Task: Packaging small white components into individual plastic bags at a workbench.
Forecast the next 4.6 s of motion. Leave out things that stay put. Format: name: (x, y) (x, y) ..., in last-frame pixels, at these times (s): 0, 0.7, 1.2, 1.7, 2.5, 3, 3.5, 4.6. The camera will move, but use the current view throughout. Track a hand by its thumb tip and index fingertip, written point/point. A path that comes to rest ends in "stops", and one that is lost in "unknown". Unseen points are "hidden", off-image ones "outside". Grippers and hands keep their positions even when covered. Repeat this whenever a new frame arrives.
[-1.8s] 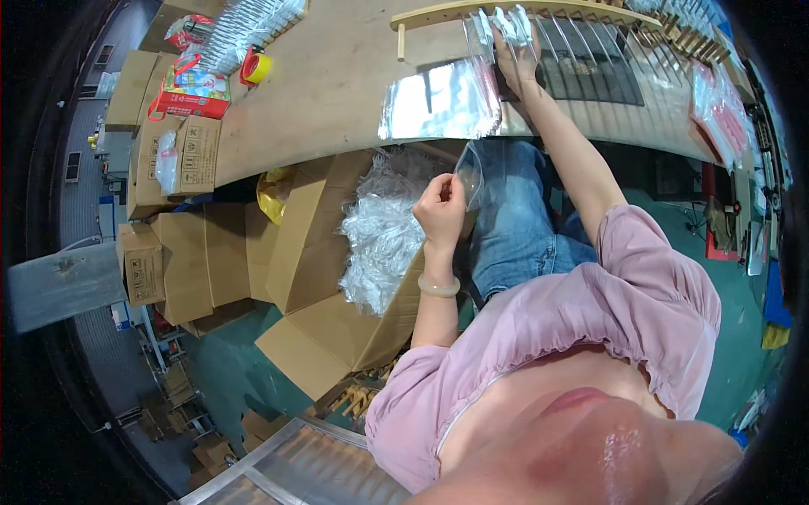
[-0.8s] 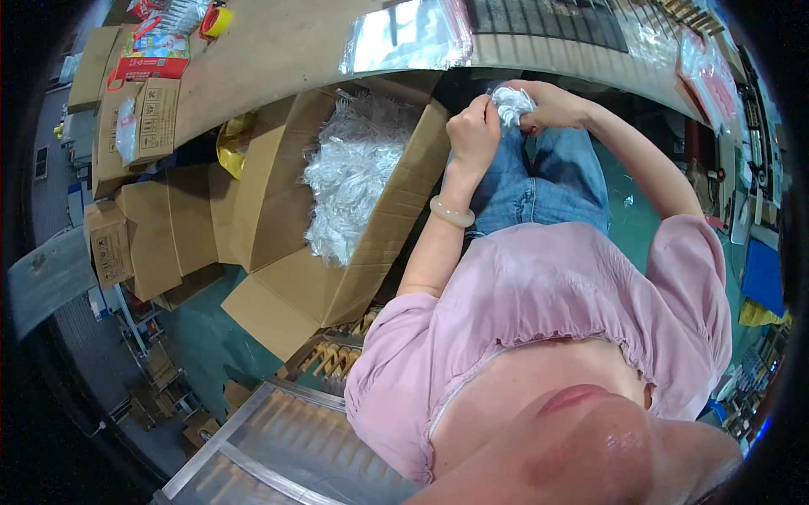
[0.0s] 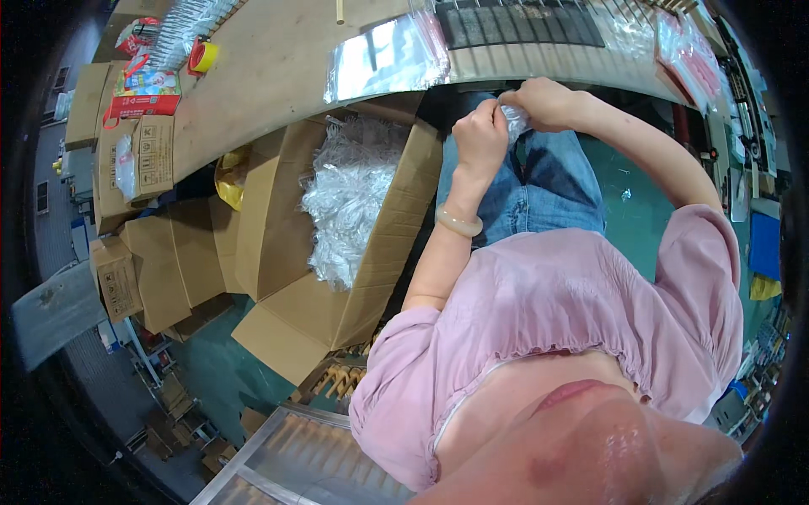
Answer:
clear zip bag: (512, 124) (504, 121) (483, 112) (478, 123) (484, 154) hidden hidden hidden
bunch of small white components: (513, 120) (505, 122) (484, 114) (478, 124) (487, 159) hidden hidden hidden
clear zip bag: hidden hidden hidden hidden hidden hidden (367, 112) (468, 118)
left hand: (496, 105)/(496, 104) (480, 144)/(484, 133) (458, 117)/(455, 105) (448, 123)/(446, 122) (468, 142)/(468, 143) (351, 120)/(335, 111) (421, 94)/(420, 87) (450, 106)/(450, 106)
right hand: (535, 119)/(508, 102) (539, 109)/(522, 107) (528, 105)/(506, 101) (514, 107)/(515, 107) (488, 142)/(491, 136) (509, 128)/(512, 128) (464, 92)/(465, 95) (476, 107)/(474, 93)

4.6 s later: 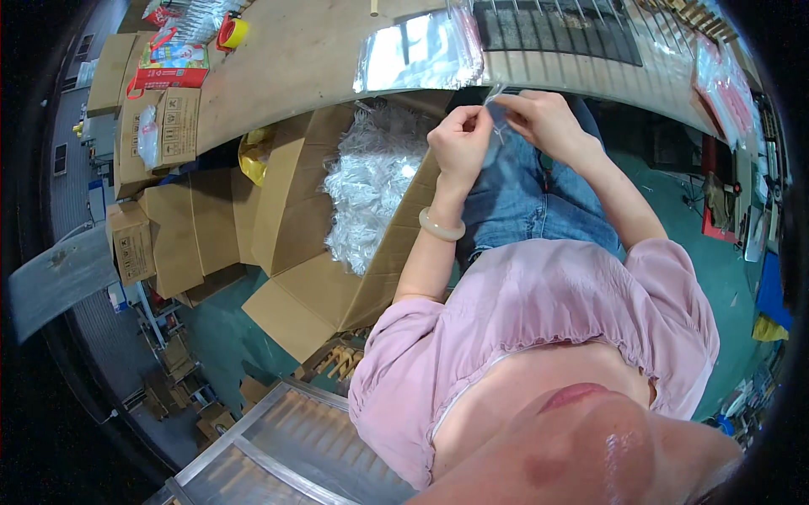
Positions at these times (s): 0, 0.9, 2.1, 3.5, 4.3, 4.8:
clear zip bag: (496, 122) (450, 148) (458, 119) hidden hidden (345, 40)
small bunch of white components: hidden outside (455, 114) hidden hidden (336, 43)
left hand: (479, 108)/(479, 109) (420, 139)/(417, 137) (421, 104)/(423, 101) (455, 43)/(445, 35) (447, 41)/(442, 38) (474, 41)/(468, 31)
right hand: (505, 113)/(504, 99) outside (476, 63)/(469, 55) unknown

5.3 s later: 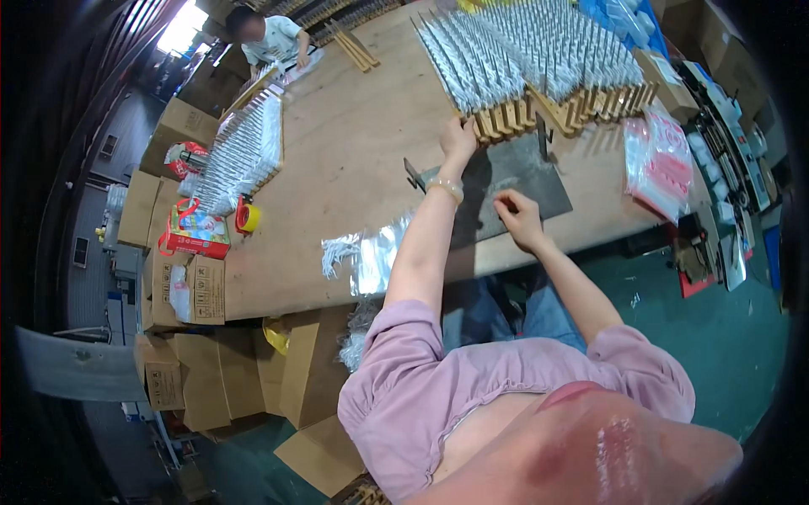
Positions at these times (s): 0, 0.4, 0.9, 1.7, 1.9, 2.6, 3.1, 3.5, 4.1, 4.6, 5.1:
clear zip bag: (341, 254) (341, 254) (341, 254) (341, 254) (341, 254) (341, 254) (341, 254) (341, 254) (346, 248) (324, 238) (348, 280)
small bunch of white components: (335, 254) (335, 254) (335, 254) (335, 254) (335, 254) (335, 254) (335, 254) (335, 254) (339, 245) (321, 239) (343, 285)
wooden rack with metal pins: (445, 76) (413, 57) (314, 139) (510, 217) (535, 205) (519, 178) (484, 152) (482, 150) (475, 154) stops
left hand: (468, 118)/(461, 119) (374, 75)/(375, 85) (239, 185)/(250, 199) (335, 236)/(347, 239) (396, 212)/(397, 211) (444, 236)/(453, 233) (405, 216)/(417, 212) (403, 213)/(415, 210) (366, 259)/(364, 247) (322, 246)/(316, 244) (330, 281)/(332, 272)
right hand: (497, 203)/(498, 199) (499, 199)/(499, 197) (489, 171)/(489, 167) (611, 155)/(618, 157) (627, 157)/(638, 161) (629, 180)/(635, 182) (601, 151)/(608, 152) (583, 145)/(592, 142) (586, 153)/(599, 134) (577, 143)/(584, 123) (573, 140)/(578, 121)

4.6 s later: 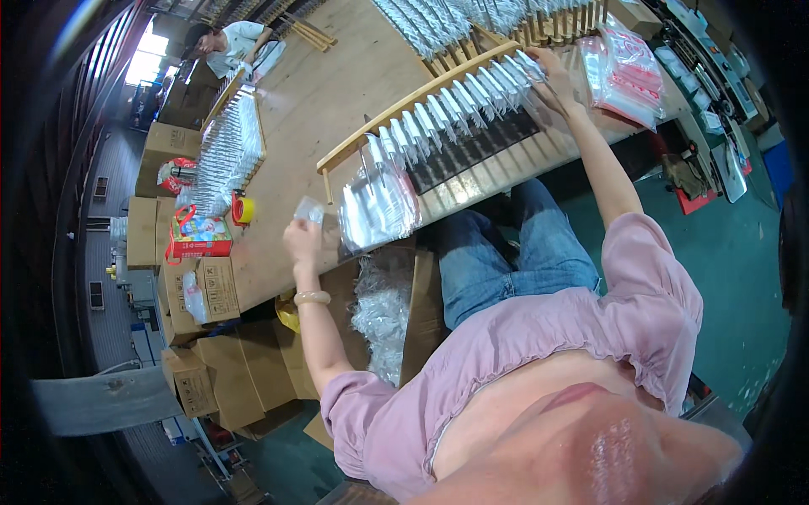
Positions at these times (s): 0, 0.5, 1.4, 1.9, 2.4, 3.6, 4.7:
clear zip bag: (308, 215) (325, 240) (503, 238) (504, 232) (500, 230) (475, 244) (474, 261)
small bunch of white components: (307, 217) (325, 248) hidden hidden hidden hidden hidden
bunch of small white components: (528, 69) (530, 70) (516, 222) (512, 219) (506, 220) (482, 236) (482, 257)
left hand: (309, 223)/(303, 223) (311, 246)/(312, 238) (508, 237)/(505, 225) (505, 236)/(498, 222) (502, 238)/(494, 218) (467, 256)/(467, 248) (462, 253)/(465, 253)
right hand: (529, 71)/(532, 51) (524, 69)/(526, 51) (528, 229)/(523, 218) (531, 216)/(519, 209) (528, 221)/(516, 211) (500, 220)/(501, 216) (495, 239)/(496, 234)

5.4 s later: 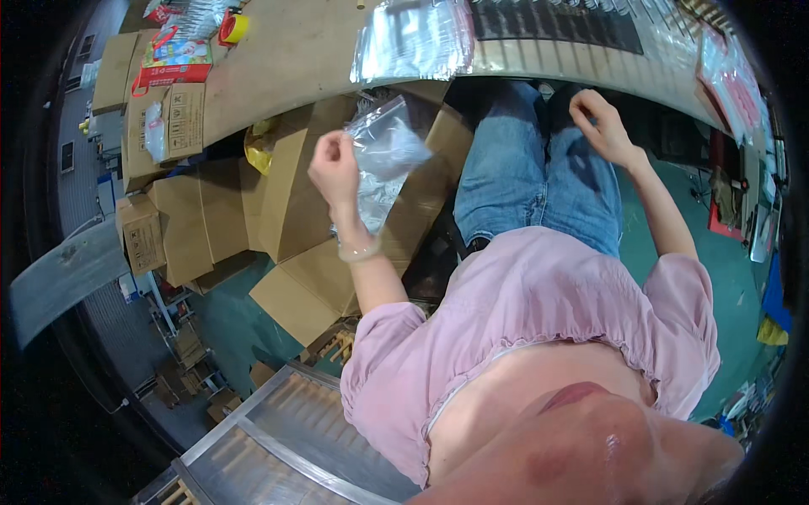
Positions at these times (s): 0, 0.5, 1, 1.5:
clear zip bag: hidden (412, 33) (497, 107) (549, 108)
left hand: (354, 130)/(350, 125) (440, 24)/(434, 25) (487, 113)/(487, 105) (550, 110)/(548, 104)
right hand: (566, 112)/(568, 110) (523, 113)/(526, 112) (520, 101)/(517, 110) (554, 105)/(557, 115)

